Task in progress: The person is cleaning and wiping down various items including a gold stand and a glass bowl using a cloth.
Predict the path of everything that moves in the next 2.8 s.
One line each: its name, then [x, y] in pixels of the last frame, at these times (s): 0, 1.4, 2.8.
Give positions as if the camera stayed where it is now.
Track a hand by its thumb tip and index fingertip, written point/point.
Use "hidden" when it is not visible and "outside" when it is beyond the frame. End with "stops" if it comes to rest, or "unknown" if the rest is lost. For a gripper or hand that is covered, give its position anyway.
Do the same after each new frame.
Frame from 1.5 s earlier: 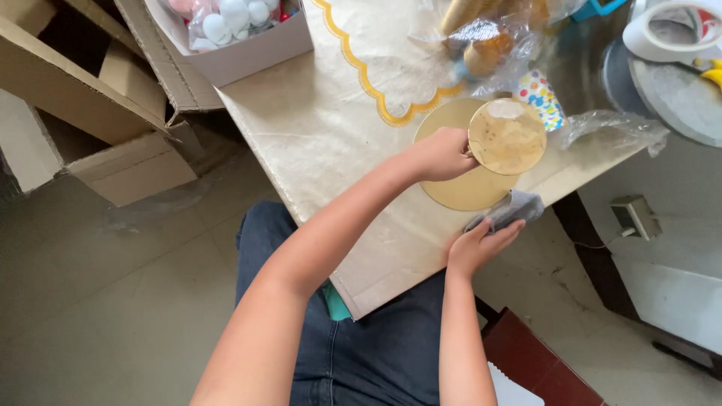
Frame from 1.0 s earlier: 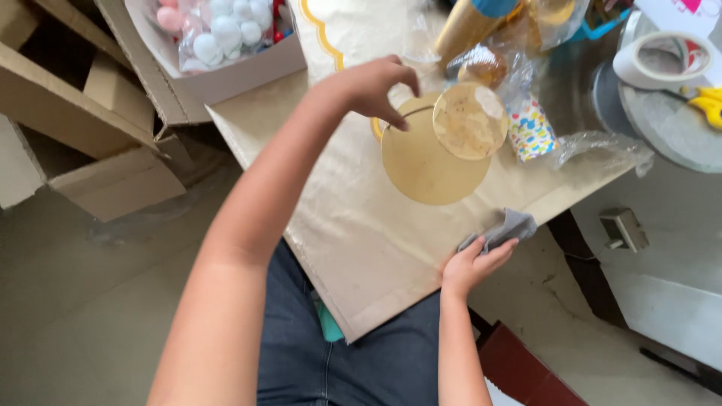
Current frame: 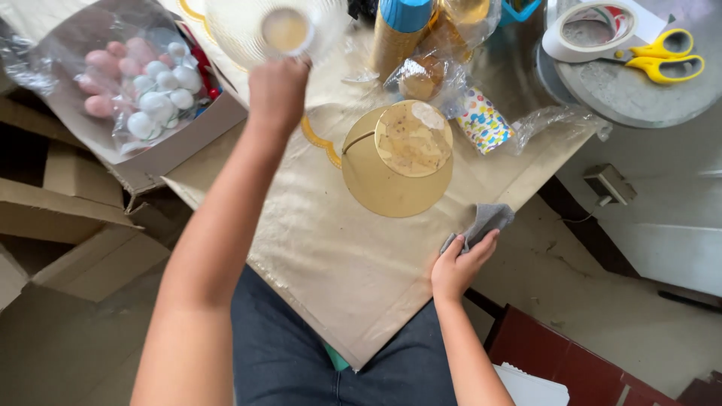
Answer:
textured glass bowl with gold base: [282, 25] [380, 279] [375, 287]
grey cloth: [482, 224] [337, 287] [376, 268]
left hand: [298, 65]/[301, 65] [358, 349]/[359, 343] [352, 349]/[364, 339]
right hand: [459, 236]/[496, 229] [338, 341]/[324, 299] [366, 293]/[382, 282]

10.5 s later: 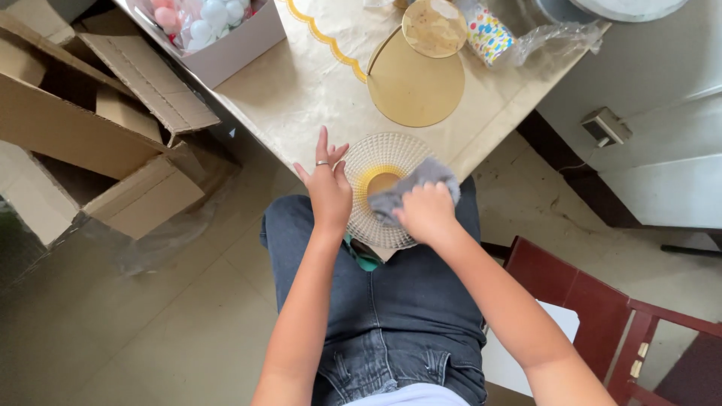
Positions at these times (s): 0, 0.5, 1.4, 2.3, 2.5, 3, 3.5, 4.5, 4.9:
textured glass bowl with gold base: [391, 189] [394, 188] [396, 193] [387, 196] [389, 195] [396, 206] [406, 235] [398, 168] [382, 177]
grey cloth: [415, 189] [361, 185] [369, 212] [460, 244] [514, 235] [436, 217] [445, 192] [378, 235] [430, 216]
left hand: [336, 167]/[320, 131] [341, 168]/[341, 139] [344, 161]/[350, 142] [393, 240]/[396, 206] [400, 252]/[413, 233] [374, 214]/[391, 203] [339, 220]/[365, 210] [326, 201]/[353, 188] [316, 204]/[336, 185]
right hand: [388, 216]/[409, 212] [350, 189]/[342, 190] [362, 235]/[366, 225] [496, 239]/[479, 223] [567, 245]/[553, 217] [439, 235]/[431, 216] [512, 197]/[438, 140] [340, 300]/[337, 250] [386, 256]/[394, 226]

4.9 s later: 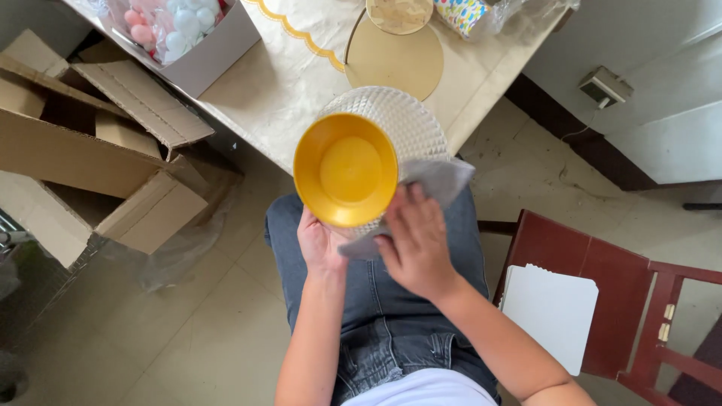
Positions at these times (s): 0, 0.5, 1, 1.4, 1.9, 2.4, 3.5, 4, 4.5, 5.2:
textured glass bowl with gold base: [372, 161] [373, 186] [353, 196] [354, 199] [374, 200] [373, 199] [358, 203] [322, 155] [342, 164] [339, 164]
grey cloth: [420, 192] [439, 216] [406, 181] [387, 189] [522, 165] [379, 213] [381, 220] [445, 235] [425, 231] [427, 215]
left hand: [310, 195]/[327, 174] [304, 205]/[318, 191] [306, 210]/[321, 200] [298, 210]/[316, 199] [307, 208]/[322, 196] [310, 206]/[328, 201] [290, 206]/[310, 203] [347, 200]/[348, 191] [370, 232]/[373, 207] [344, 232]/[340, 205]
right hand: [381, 237]/[384, 205] [434, 161]/[419, 161] [377, 213]/[373, 171] [414, 219]/[406, 201] [549, 167]/[541, 139] [396, 240]/[366, 218] [397, 224]/[381, 209] [460, 209]/[443, 204] [441, 208]/[427, 201] [432, 191]/[427, 176]

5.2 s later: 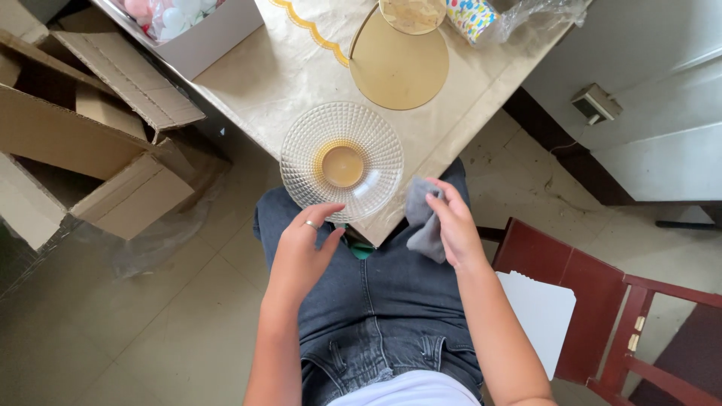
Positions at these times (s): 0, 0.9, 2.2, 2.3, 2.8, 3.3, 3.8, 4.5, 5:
textured glass bowl with gold base: [342, 162] [336, 160] [336, 161] [336, 161] [336, 161] [337, 160] [339, 148] [337, 159] [337, 159]
grey cloth: [424, 219] [425, 178] stops
left hand: [342, 232]/[340, 204] [355, 186]/[346, 161] [349, 187]/[344, 160] [354, 188]/[345, 160] [356, 186]/[345, 159] [357, 183]/[346, 159] [353, 178]/[347, 151] [366, 65]/[360, 25] [366, 20]/[372, 9]
right hand: [431, 195]/[426, 179] [379, 183]/[393, 149] [379, 184]/[392, 149] [379, 184]/[392, 148] [380, 184]/[392, 149] [379, 183]/[393, 147] [383, 181]/[393, 148] [375, 203]/[394, 149] [395, 235]/[393, 159]

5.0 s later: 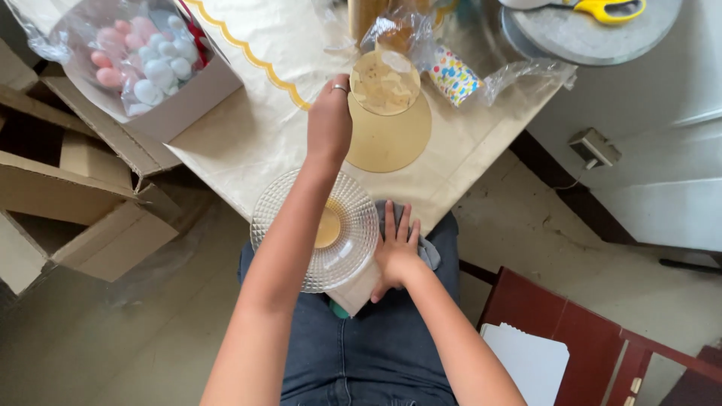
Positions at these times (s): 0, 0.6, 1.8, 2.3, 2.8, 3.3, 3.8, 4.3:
gold two-disc metal stand: [386, 112] [406, 100] [260, 237] [327, 222] [346, 206] [295, 243] [246, 185] [257, 324]
left hand: [344, 95]/[350, 84] [356, 68]/[365, 41] [234, 204]/[214, 164] [297, 198]/[288, 176] [284, 195]/[280, 181] [267, 204]/[262, 183] [214, 220]/[235, 200] [197, 305]/[174, 274]
right hand: [377, 302]/[377, 220] [369, 298]/[381, 216] [369, 294]/[373, 213] [367, 298]/[368, 223] [368, 298]/[366, 228] [367, 296]/[371, 216] [365, 297]/[375, 213] [368, 288]/[369, 218]

